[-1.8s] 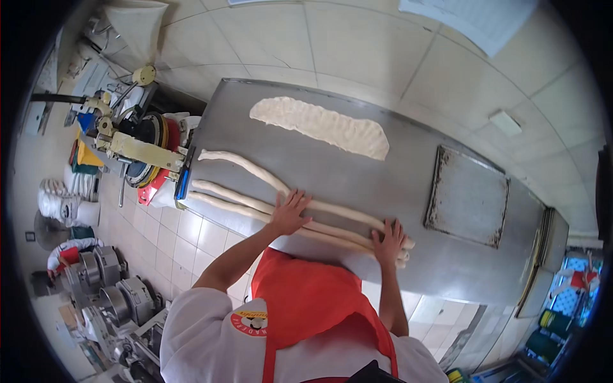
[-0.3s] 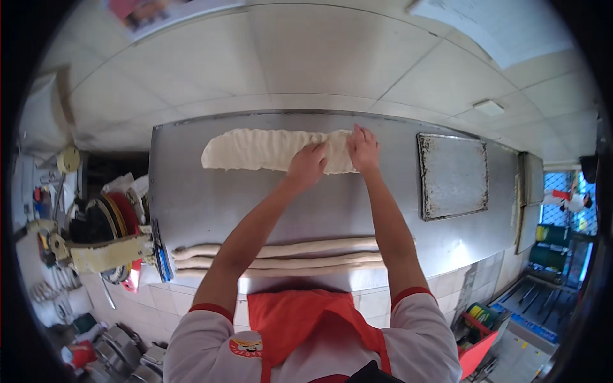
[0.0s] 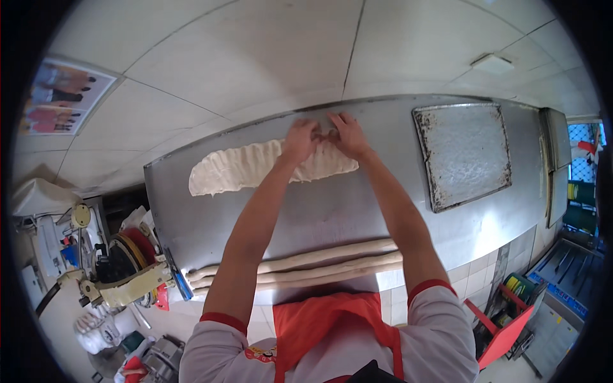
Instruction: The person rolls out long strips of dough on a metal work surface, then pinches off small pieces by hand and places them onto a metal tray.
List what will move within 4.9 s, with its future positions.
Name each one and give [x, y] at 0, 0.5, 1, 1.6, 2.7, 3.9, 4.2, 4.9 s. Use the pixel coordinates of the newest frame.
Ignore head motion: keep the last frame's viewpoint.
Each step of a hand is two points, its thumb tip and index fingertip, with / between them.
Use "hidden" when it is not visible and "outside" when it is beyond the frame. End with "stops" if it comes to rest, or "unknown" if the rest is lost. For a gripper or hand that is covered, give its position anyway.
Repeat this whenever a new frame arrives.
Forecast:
long dough strip: [268, 163] [273, 167] [270, 172] [267, 171] [263, 170] [315, 166] [325, 167] [287, 185]
left hand: [323, 148]/[324, 130] [314, 152]/[308, 134] [275, 158]/[268, 143] [222, 170]/[219, 158] [213, 192]/[211, 178] [310, 182]/[313, 159] [322, 178]/[323, 154] [240, 187]/[234, 174]
right hand: [328, 135]/[327, 121] [324, 155]/[324, 141] [277, 159]/[273, 142] [227, 169]/[233, 162] [222, 180]/[218, 168] [320, 174]/[323, 158] [334, 169]/[338, 152] [246, 204]/[248, 179]

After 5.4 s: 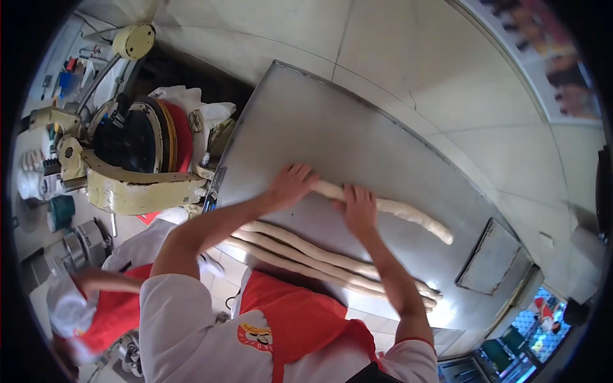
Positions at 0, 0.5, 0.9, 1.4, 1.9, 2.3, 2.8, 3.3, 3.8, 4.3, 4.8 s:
long dough strip: [369, 201] [377, 192] [382, 203] [382, 210] [392, 214] [413, 199] [395, 228] [417, 216] [426, 205] [410, 228] [405, 219]
left hand: [311, 196]/[315, 176] [336, 148]/[337, 126] [317, 161]/[312, 140] [307, 194]/[307, 171] [370, 221]/[382, 204] [419, 184]/[414, 162] [405, 251]/[417, 238] [418, 230]/[424, 206] [419, 175]/[414, 149] [415, 268]/[428, 256] [422, 258]/[431, 239]
right hand: [335, 204]/[347, 185] [342, 157]/[357, 142] [320, 169]/[335, 152] [361, 221]/[373, 204] [407, 237]/[415, 227] [450, 203]/[463, 199] [420, 249]/[434, 241] [446, 234]/[459, 224] [471, 225]/[487, 220] [424, 267]/[435, 258] [438, 257]/[450, 250]

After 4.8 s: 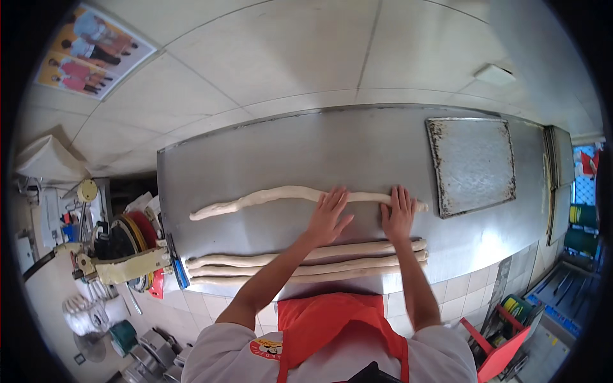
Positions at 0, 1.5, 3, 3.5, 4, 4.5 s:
long dough strip: [305, 192] [293, 187] [296, 192] [307, 183] [312, 219] [315, 206]
left hand: [350, 218]/[347, 193] [220, 220]/[213, 204] [234, 212]/[220, 196] [336, 163]/[317, 145] [332, 229]/[319, 213] [386, 226]/[385, 206]
right hand: [384, 205]/[395, 188] [248, 214]/[249, 193] [313, 216]/[326, 195] [370, 182]/[382, 161] [401, 224]/[411, 202] [417, 200]/[425, 182]

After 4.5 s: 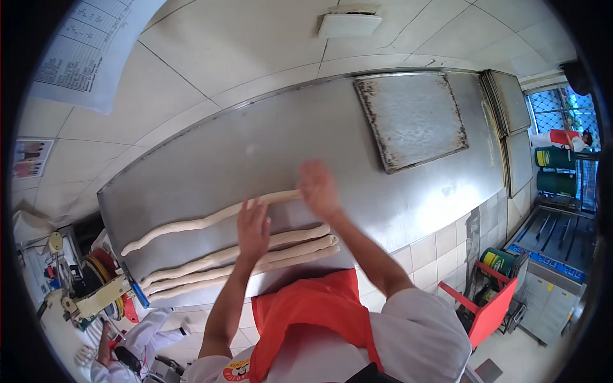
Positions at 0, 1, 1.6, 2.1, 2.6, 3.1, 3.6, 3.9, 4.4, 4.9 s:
long dough strip: [226, 213] [219, 180] [211, 189] stops
long dough strip: [235, 252] [235, 252] [243, 230] [236, 207] [245, 221] [240, 220] [210, 203] [226, 217] [227, 227] [229, 235]
left hand: [270, 221]/[263, 202] [249, 196]/[231, 177] [290, 237]/[284, 222] [253, 173]/[228, 161] [233, 221]/[211, 210] [235, 249]/[214, 239] [164, 226]/[145, 222] [172, 248]/[169, 242] [170, 249]/[153, 241] [161, 268]/[145, 264]
right hand: [299, 188]/[303, 167] [322, 160]/[327, 144] [343, 207]/[335, 193] [296, 147]/[307, 123] [334, 191]/[347, 167] [340, 190]/[347, 173] [233, 196]/[238, 173] [250, 214]/[259, 206] [210, 238]/[211, 216] [221, 248]/[221, 226]

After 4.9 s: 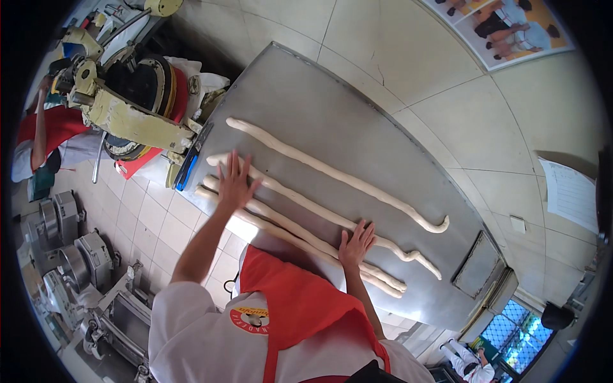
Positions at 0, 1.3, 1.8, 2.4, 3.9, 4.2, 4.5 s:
long dough strip: [321, 211] [355, 173] stops
long dough strip: [302, 233] [302, 213] [321, 216] [318, 218] [326, 186] [338, 190] [338, 190]
long dough strip: [296, 241] [296, 241] [296, 241] [296, 241] [296, 241] [310, 236] [327, 212]
left hand: [260, 180]/[244, 155] [357, 264]/[354, 247] [382, 274]/[393, 258] [345, 247]/[341, 223] [254, 109]/[233, 88] [306, 264]/[319, 247] [341, 218]/[341, 192]
right hand: [344, 230]/[366, 218] [393, 277]/[394, 273] [385, 268]/[397, 258] [399, 278]/[410, 266] [360, 223]/[379, 213] [331, 266]/[346, 254] [382, 254]/[401, 249]

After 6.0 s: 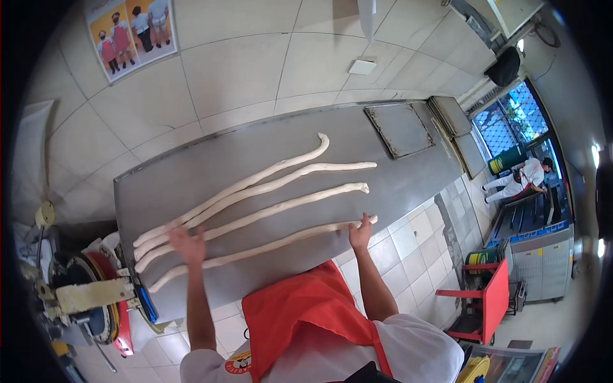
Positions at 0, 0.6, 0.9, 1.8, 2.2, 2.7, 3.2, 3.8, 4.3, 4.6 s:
long dough strip: [239, 185] [243, 198] [251, 207] [217, 213] [221, 216] stops
long dough strip: [251, 191] [254, 202] [255, 216] [229, 224] [234, 228] stops
long dough strip: [257, 215] [255, 226] [239, 231] [225, 235] [236, 237] stops
long dough strip: [263, 248] [253, 262] [253, 262] [253, 262] [258, 256] [253, 270] stops
metal baking tray: [399, 129] [399, 129] [399, 129] [399, 129] [399, 129] [399, 129] [399, 129] [396, 127] [370, 148] [348, 189]
left hand: [200, 229]/[176, 220] [296, 198]/[274, 181] [291, 212]/[281, 200] [277, 238]/[267, 229] [253, 262]/[249, 256] [261, 267]/[252, 262] [310, 245]/[308, 238] [345, 222]/[340, 216] [340, 221]/[334, 214] [317, 211]/[301, 200]
right hand: [350, 225]/[367, 212] [346, 157]/[354, 166] [307, 154]/[322, 141] [284, 196]/[281, 180] [350, 222]/[345, 213] [265, 211]/[253, 198] [364, 185]/[366, 179] [373, 134]/[373, 134] [346, 183]/[348, 182] [382, 199]/[392, 197]

